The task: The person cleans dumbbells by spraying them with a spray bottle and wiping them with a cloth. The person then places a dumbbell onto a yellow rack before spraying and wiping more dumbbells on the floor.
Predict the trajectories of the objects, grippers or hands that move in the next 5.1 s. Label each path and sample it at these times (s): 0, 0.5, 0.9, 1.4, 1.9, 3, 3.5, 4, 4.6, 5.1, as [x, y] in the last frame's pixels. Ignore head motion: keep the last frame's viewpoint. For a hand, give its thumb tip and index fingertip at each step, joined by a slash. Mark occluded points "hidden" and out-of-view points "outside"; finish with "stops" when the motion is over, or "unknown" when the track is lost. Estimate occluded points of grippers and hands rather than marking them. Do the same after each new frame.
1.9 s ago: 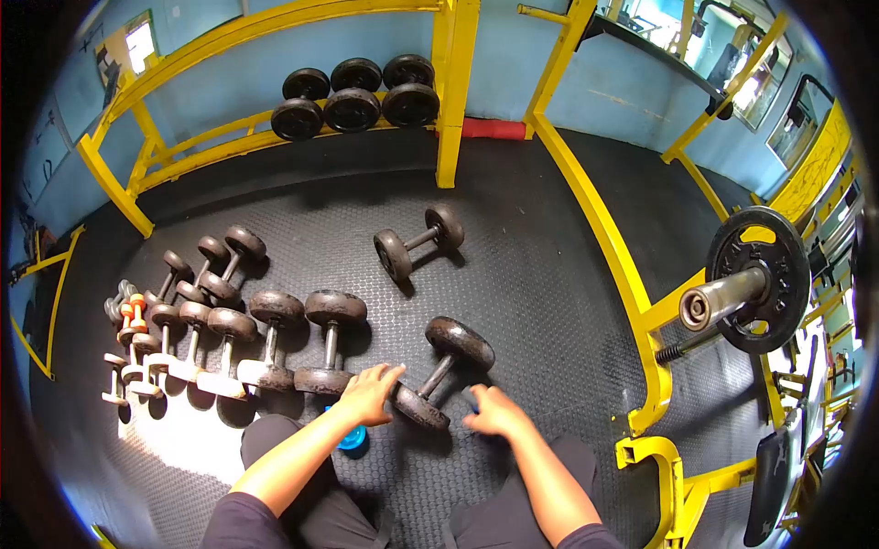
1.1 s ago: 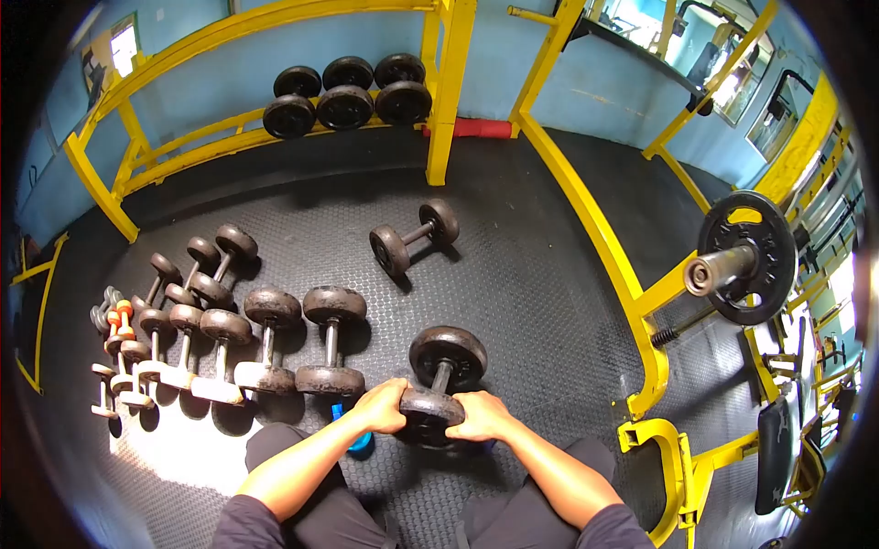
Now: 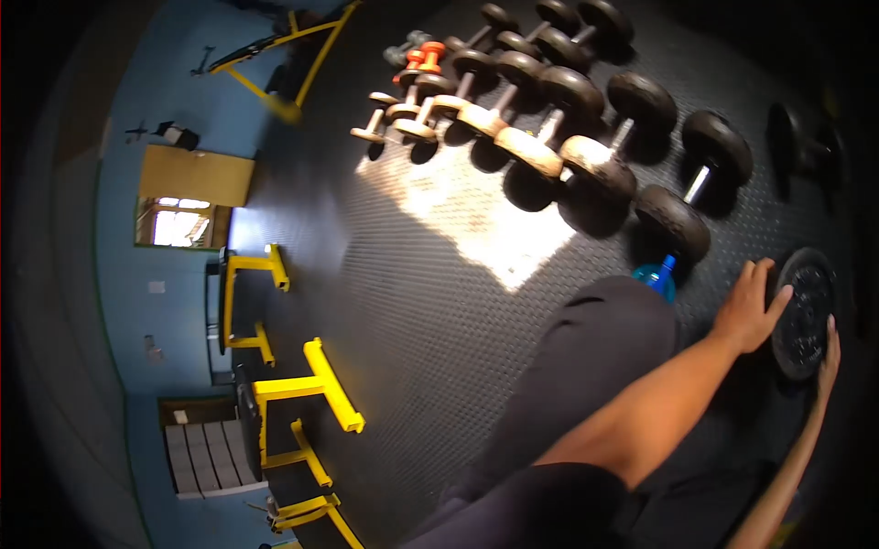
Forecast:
blue spray bottle: [655, 281] [655, 281] [652, 290] [681, 373] [703, 405] [734, 294] [730, 265] [733, 258] [730, 257] [736, 266]
blue and gray cloth: [809, 399] [809, 399] [809, 399] hidden hidden [835, 363] [834, 315] [814, 337] [824, 309] [835, 331]
left hand: [785, 290]/[768, 261] [621, 307]/[631, 244] [669, 307]/[667, 250] [720, 381]/[738, 334] [740, 407]/[747, 383] [772, 292]/[787, 213] [759, 249]/[766, 168] [755, 239]/[759, 152] [752, 234]/[751, 147] [755, 236]/[753, 148]
right hand: [829, 340]/[829, 317] [830, 315]/[824, 309] [828, 314]/[820, 310] unknown

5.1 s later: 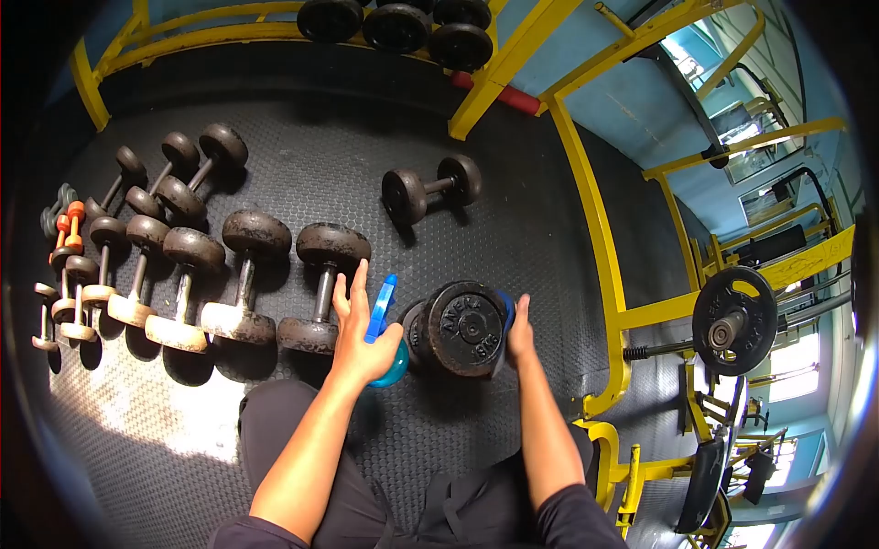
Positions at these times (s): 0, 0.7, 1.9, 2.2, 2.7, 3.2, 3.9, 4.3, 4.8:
large black dumbbell: [456, 331] [456, 331] [456, 331] [456, 331] [456, 331] [471, 314] [444, 349] [451, 345] [462, 346]
blue spray bottle: [386, 347] [367, 345] [375, 342] [380, 383] [347, 408] [347, 401] stops
blue and gray cloth: [505, 323] [412, 290] [494, 314] [560, 366] [460, 351] [467, 337] [497, 360] [490, 363] [404, 341]
left hand: [389, 329]/[363, 263] [365, 325]/[332, 269] [381, 335]/[370, 297] [389, 390]/[385, 349] [342, 428]/[346, 382] [417, 369]/[387, 358] [420, 366]/[390, 364] [433, 331]/[397, 337] [376, 351]/[392, 340]
right hand: [522, 296]/[500, 302] [421, 347]/[422, 333] [560, 316]/[543, 303] [629, 354]/[618, 350] [445, 382]/[466, 338] [469, 365]/[478, 319] [495, 359]/[507, 327] [496, 342]/[507, 328] [416, 355]/[402, 343]

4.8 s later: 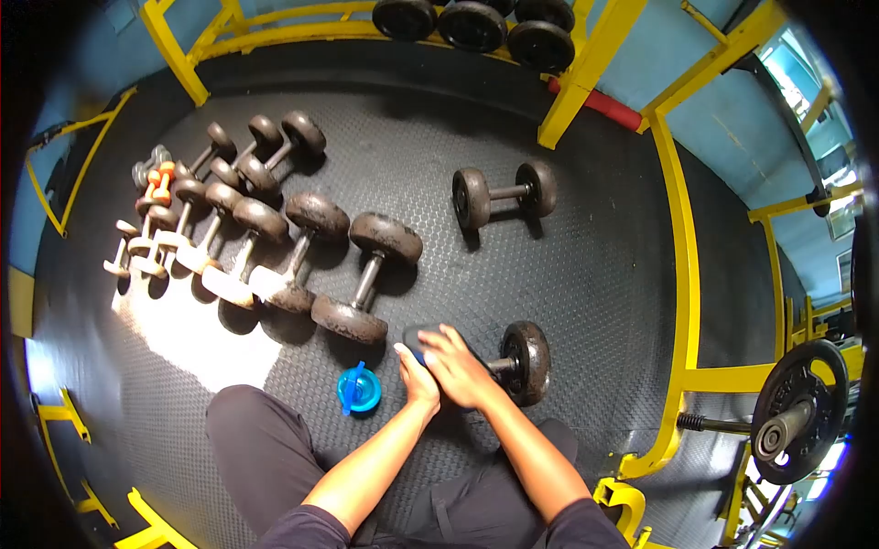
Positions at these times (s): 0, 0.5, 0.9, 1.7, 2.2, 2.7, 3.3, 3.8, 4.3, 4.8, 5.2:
large black dumbbell: [494, 365] [492, 363] [488, 363] [485, 362] [477, 357] [477, 349] [482, 353] [481, 352] [479, 350] [483, 349] [488, 348]
blue and gray cloth: [423, 343] [446, 333] [466, 386] [471, 386] [474, 385] [468, 385] [485, 397] [520, 336] [540, 322] [535, 361] [514, 380]
left hand: [394, 346]/[421, 340] [398, 337]/[428, 346] [415, 327]/[429, 337] [428, 331]/[430, 322] [428, 318]/[429, 312] [427, 302]/[431, 300] [430, 311]/[433, 306] [434, 314]/[435, 310] [432, 314]/[433, 310] [433, 308]/[435, 305] [433, 307]/[435, 302]
right hand: [428, 360]/[423, 345] [440, 322]/[433, 322] [444, 393]/[461, 373] [456, 288]/[431, 305] [458, 375]/[455, 369] [466, 334]/[446, 336] [504, 388]/[504, 375] [509, 371]/[509, 333] [493, 326]/[502, 323] [502, 396]/[509, 382] [500, 368]/[502, 355]

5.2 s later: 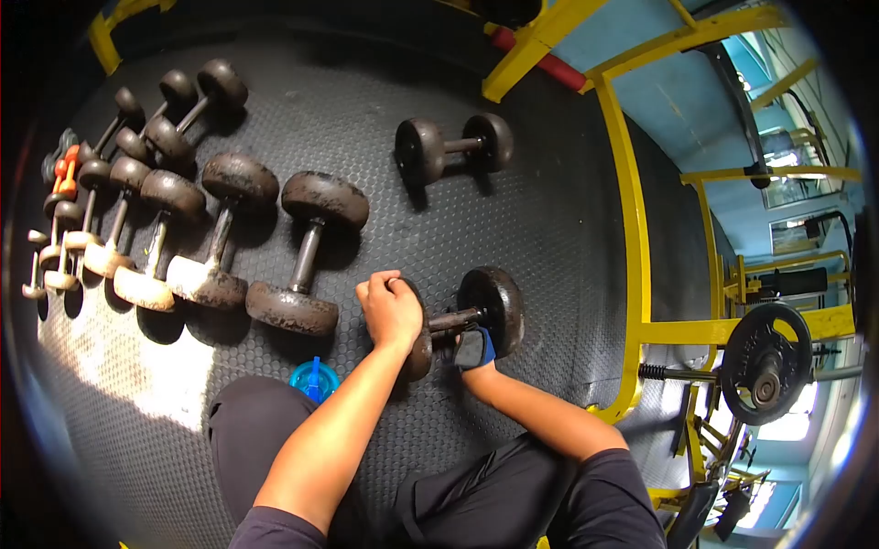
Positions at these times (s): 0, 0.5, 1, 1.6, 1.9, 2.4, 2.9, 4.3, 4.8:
large black dumbbell: [455, 320] [454, 319] [448, 323] [452, 321] [452, 320] [452, 320] [449, 315] [822, 125] hidden
blue and gray cloth: [472, 347] [470, 315] [445, 314] [421, 346] [429, 353] stops
left hand: [394, 281]/[393, 275] [393, 280]/[393, 276] [392, 278]/[395, 275] [403, 293]/[392, 279] [412, 416]/[392, 386] [411, 522]/[378, 485] [467, 449]/[449, 435] unknown
right hand: [459, 337]/[459, 322] [443, 342]/[429, 305] [457, 341]/[463, 309] [428, 352]/[429, 355] [421, 441]/[429, 445] [492, 383]/[499, 383] [432, 334]/[426, 313] [784, 368]/[708, 336] unknown

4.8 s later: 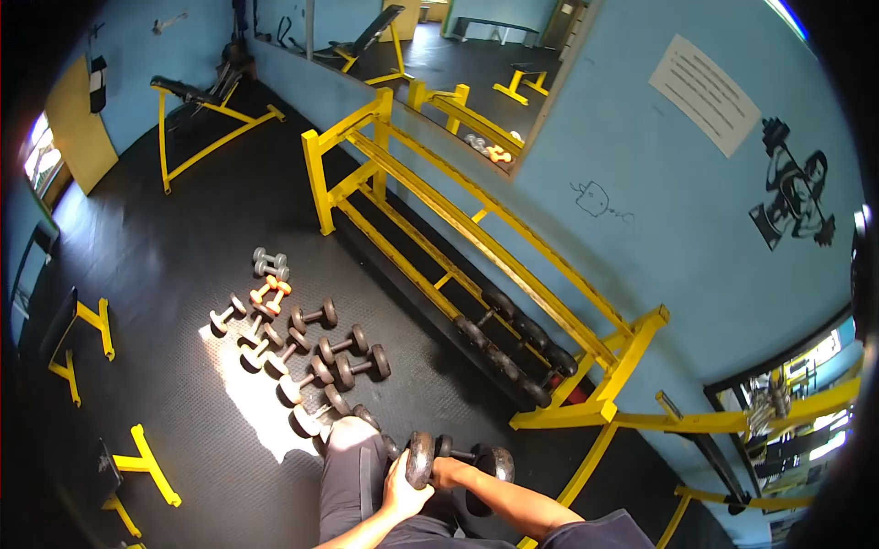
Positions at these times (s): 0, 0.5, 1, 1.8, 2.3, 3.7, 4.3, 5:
large black dumbbell: [457, 468] [464, 373] [446, 296] [453, 291] [453, 289] hidden hidden [452, 288]
left hand: [429, 486]/[408, 451] [439, 389]/[422, 364] [435, 302]/[411, 305] [447, 297]/[422, 297] [445, 294]/[423, 298] [343, 516]/[351, 522] [213, 544]/[216, 547] [182, 487]/[177, 473]
right hand: [430, 484]/[432, 479] [449, 394]/[451, 395] [444, 310]/[443, 309] [457, 302]/[456, 302] [455, 302]/[454, 300] [298, 375]/[299, 372] [219, 436]/[223, 434] [300, 517]/[303, 516]

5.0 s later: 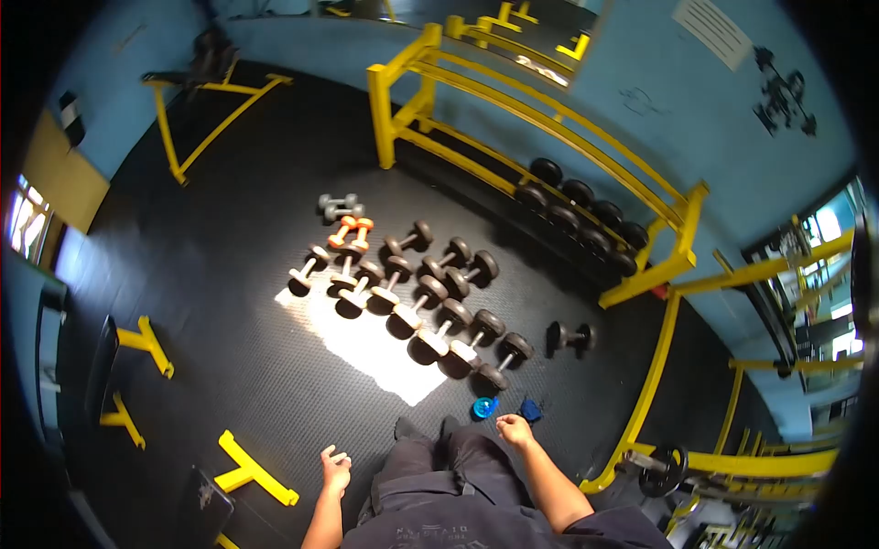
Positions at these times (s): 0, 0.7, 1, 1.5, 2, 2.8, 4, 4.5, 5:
blue spray bottle: [485, 408] [485, 408] [485, 408] [485, 408] [486, 407] [493, 399] [457, 392] stops
large worn black dumbbell: [504, 362] [504, 362] [504, 362] [505, 362] [505, 360] [505, 359] [491, 395] [508, 374] [508, 376]
left hand: [349, 460]/[335, 447] [435, 450]/[428, 429] [456, 421]/[451, 402] [468, 396]/[468, 382] [476, 404]/[477, 393] [488, 410]/[487, 403] [453, 403]/[456, 390] [466, 399]/[468, 390] [469, 396]/[474, 385]
right hand: [496, 422]/[495, 421] [519, 464]/[519, 461] [511, 427]/[519, 421] [493, 393]/[504, 373] [490, 383]/[498, 369] [490, 384]/[500, 372] [491, 394]/[494, 384] [523, 362]/[523, 365] [524, 415]/[540, 409]

